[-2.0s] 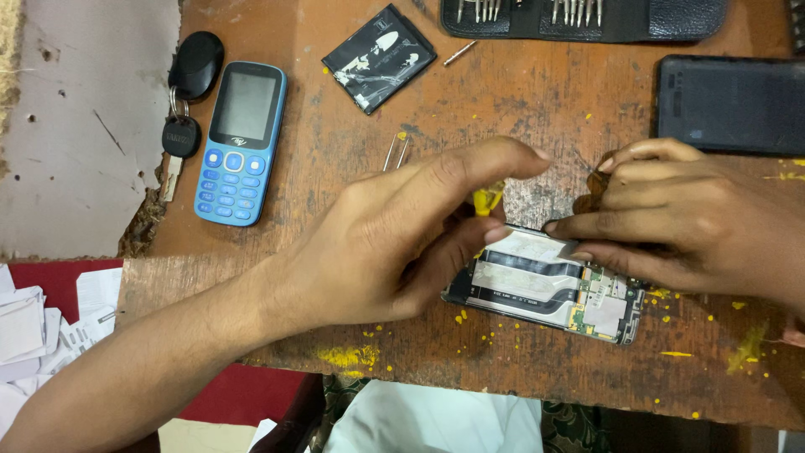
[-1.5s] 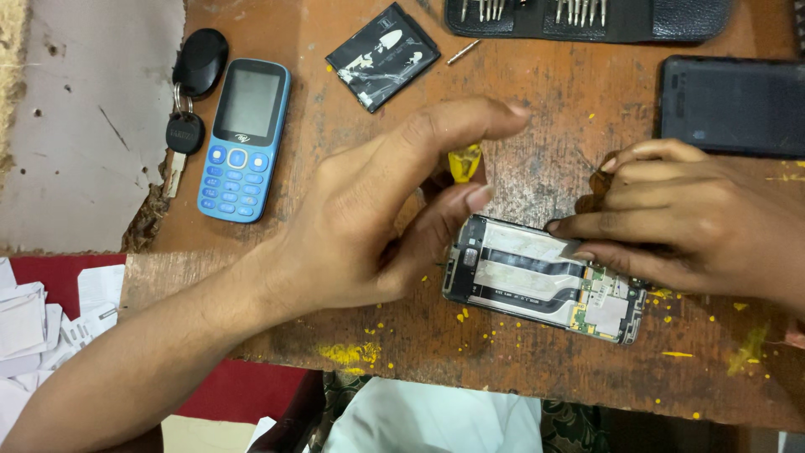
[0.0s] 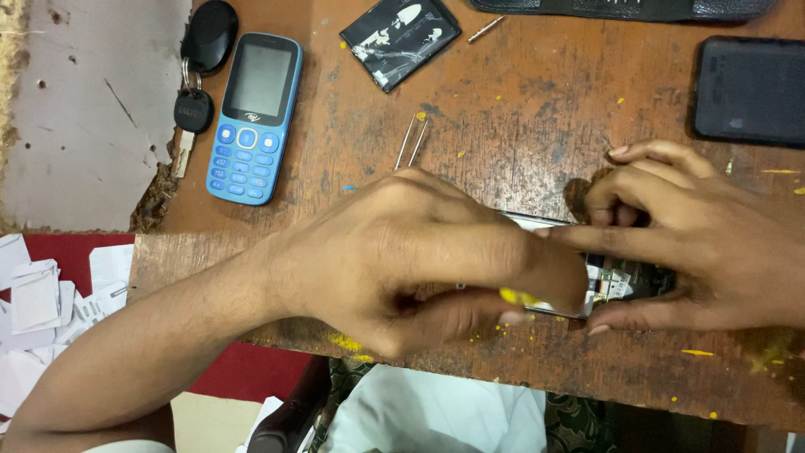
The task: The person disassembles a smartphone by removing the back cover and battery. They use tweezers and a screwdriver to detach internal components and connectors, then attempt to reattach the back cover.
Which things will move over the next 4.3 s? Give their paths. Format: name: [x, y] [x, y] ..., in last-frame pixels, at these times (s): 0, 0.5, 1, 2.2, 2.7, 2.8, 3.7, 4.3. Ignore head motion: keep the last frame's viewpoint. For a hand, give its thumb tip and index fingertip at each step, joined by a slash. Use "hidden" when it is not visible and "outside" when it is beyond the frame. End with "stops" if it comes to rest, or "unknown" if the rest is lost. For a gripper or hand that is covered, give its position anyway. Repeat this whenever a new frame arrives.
opened smartphone with exposed circuit board: [594, 277] [580, 295] [591, 295] [586, 297] [588, 301] [588, 298] [578, 291] [579, 290]
yellow screwdriver: [517, 297] [519, 294] [521, 291] hidden hidden hidden [487, 183] [504, 178]
left hand: [477, 308]/[525, 290] [471, 272]/[567, 259] [454, 269]/[553, 278] [540, 312]/[593, 219] [536, 268]/[596, 181] [508, 254]/[593, 173] [504, 170]/[515, 113] [518, 186]/[531, 130]
right hand: [616, 339]/[552, 243] [598, 331]/[603, 275] [599, 318]/[567, 258] [605, 316]/[568, 260] [599, 323]/[563, 259] [599, 324]/[564, 258] [597, 320]/[553, 253] [599, 319]/[554, 252]

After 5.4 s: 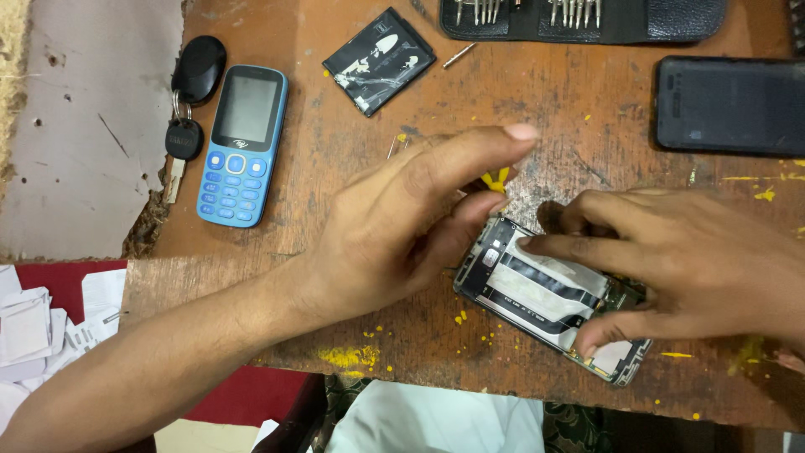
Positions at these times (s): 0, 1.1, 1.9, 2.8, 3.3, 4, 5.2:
opened smartphone with exposed circuit board: [553, 296] [554, 303] [564, 300] [564, 309] [568, 302] [574, 310] [582, 277]
yellow screwdriver: [496, 181] [519, 220] [492, 181] [514, 198] [528, 209] [557, 232] [548, 217]
left hand: [494, 204]/[494, 148] [502, 232]/[525, 190] [517, 202]/[535, 139] [513, 230]/[564, 186] [519, 227]/[557, 166] [547, 268]/[572, 197] [537, 245]/[564, 182]
right hand: [594, 352]/[528, 243] [577, 291]/[542, 245] [584, 282]/[533, 245] [587, 278]/[543, 244] [591, 278]/[544, 246] [605, 283]/[568, 252] [495, 343]/[467, 308]

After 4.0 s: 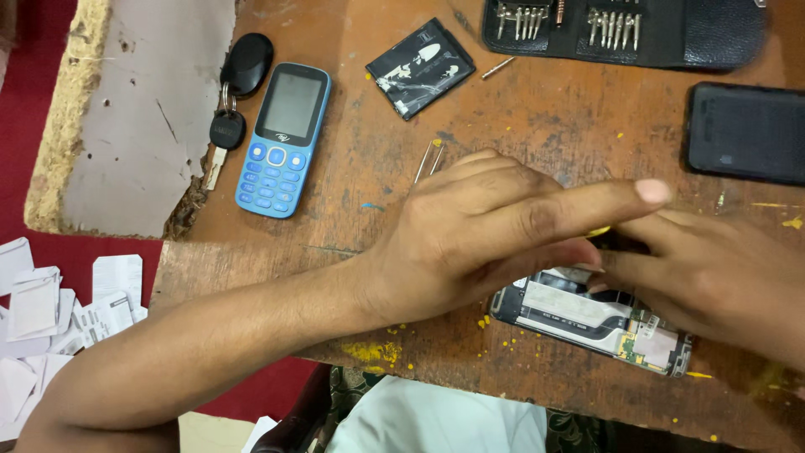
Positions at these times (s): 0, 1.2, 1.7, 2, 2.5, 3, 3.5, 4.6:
opened smartphone with exposed circuit board: [591, 317] [616, 278] [634, 275] [639, 270] [620, 267] [630, 286] [630, 286] [609, 300]
yellow screwdriver: [599, 232] [594, 216] [601, 222] [601, 223] [604, 232] [565, 205] [566, 208] [537, 200]
left hand: [583, 267]/[621, 198] [575, 245]/[618, 182] [548, 244]/[600, 185] [540, 242]/[591, 197] [569, 245]/[615, 196] [569, 231]/[595, 173] [567, 236]/[610, 165] [560, 241]/[584, 151]
right hand: [620, 294]/[584, 262] [516, 343]/[491, 306] [501, 340]/[504, 306] [507, 335]/[511, 303] [506, 334]/[510, 313] [715, 128]/[742, 128] [745, 121]/[751, 98] [571, 319]/[566, 239]

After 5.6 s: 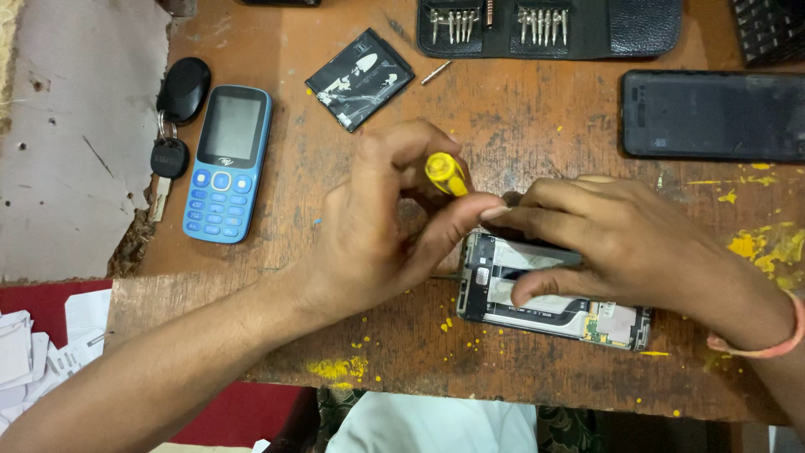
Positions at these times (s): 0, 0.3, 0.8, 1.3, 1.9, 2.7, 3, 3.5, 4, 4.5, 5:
opened smartphone with exposed circuit board: [553, 293] [553, 297] [558, 290] [558, 290] [558, 290] [558, 290] [551, 290] [551, 291] [554, 295] [567, 302] [565, 295]
yellow screwdriver: [448, 176] [430, 163] [455, 191] [471, 195] [484, 192] [471, 155] [456, 163] [474, 180] stops
metal tweezers: [380, 170] [380, 170] [380, 170] [380, 170] [380, 170] [380, 170] [380, 170] [380, 170] [348, 208] [459, 267] [438, 230]
left hand: [486, 204]/[437, 142] [477, 191]/[425, 123] [500, 212]/[455, 157] [497, 224]/[479, 172] [499, 230]/[485, 172] [465, 175]/[444, 141] [435, 182]/[427, 167] [409, 222]/[361, 159] [376, 180]/[368, 133] [465, 284]/[525, 214] [490, 257]/[491, 231]
right hand: [528, 303]/[495, 218] [513, 256]/[500, 207] [512, 232]/[515, 212] [515, 226]/[528, 201] [559, 205]/[571, 185] [631, 152]/[653, 118] [566, 313]/[539, 230] [541, 290]/[523, 230] [544, 287]/[505, 224] [549, 287]/[525, 219] [550, 283]/[511, 206]

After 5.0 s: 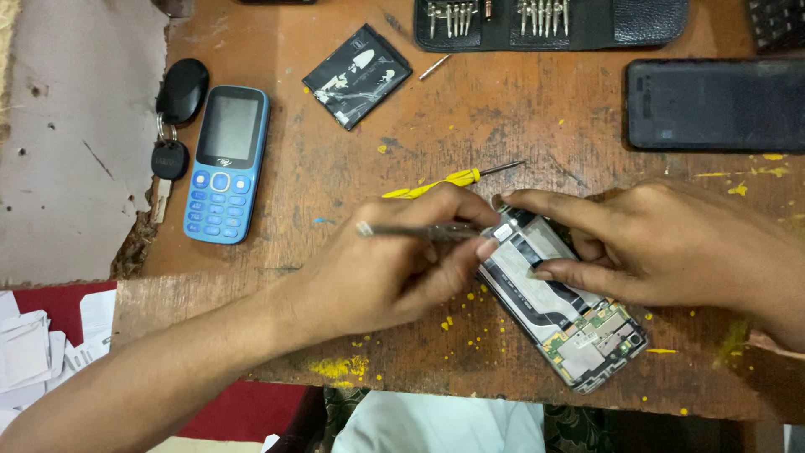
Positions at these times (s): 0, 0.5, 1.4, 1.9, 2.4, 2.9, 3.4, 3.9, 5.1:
metal tweezers: [425, 232] [427, 292] [425, 289] [414, 254] [403, 229] [407, 226] [401, 224] [402, 220] [396, 209]
left hand: [478, 258]/[479, 231] [474, 280]/[469, 259] [470, 280]/[465, 260] [464, 267]/[460, 249] [465, 252]/[460, 240] [470, 251]/[458, 242] [469, 250]/[459, 239] [467, 251]/[459, 239] [461, 239]/[459, 232]

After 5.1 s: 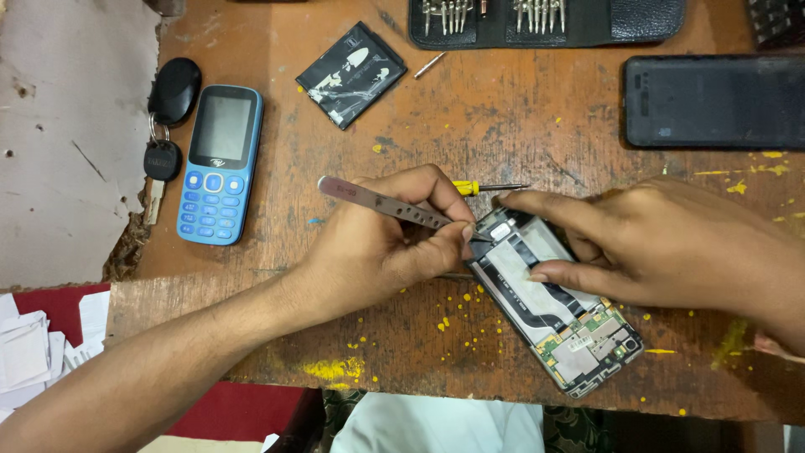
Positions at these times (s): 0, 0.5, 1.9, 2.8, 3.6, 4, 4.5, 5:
opened smartphone with exposed circuit board: [552, 301] [547, 294] [542, 295] [542, 295] [546, 270] [535, 286] [536, 281] [536, 269]
metal tweezers: [396, 208] [398, 212] [398, 220] [392, 259] [403, 321] [422, 271] [441, 279] [440, 257]
left hand: [462, 239]/[461, 231] [465, 248]/[468, 235] [470, 252]/[466, 241] [463, 241]/[472, 210] [476, 289]/[465, 273] [473, 271]/[500, 231] [462, 306]/[500, 249] [454, 261]/[490, 217]
right hand: [540, 280]/[507, 203] [513, 270]/[519, 233] [680, 78]/[675, 67] [585, 236]/[571, 187] [546, 246]/[532, 200] [547, 276]/[532, 214] [547, 274]/[528, 211] [566, 294]/[521, 211]

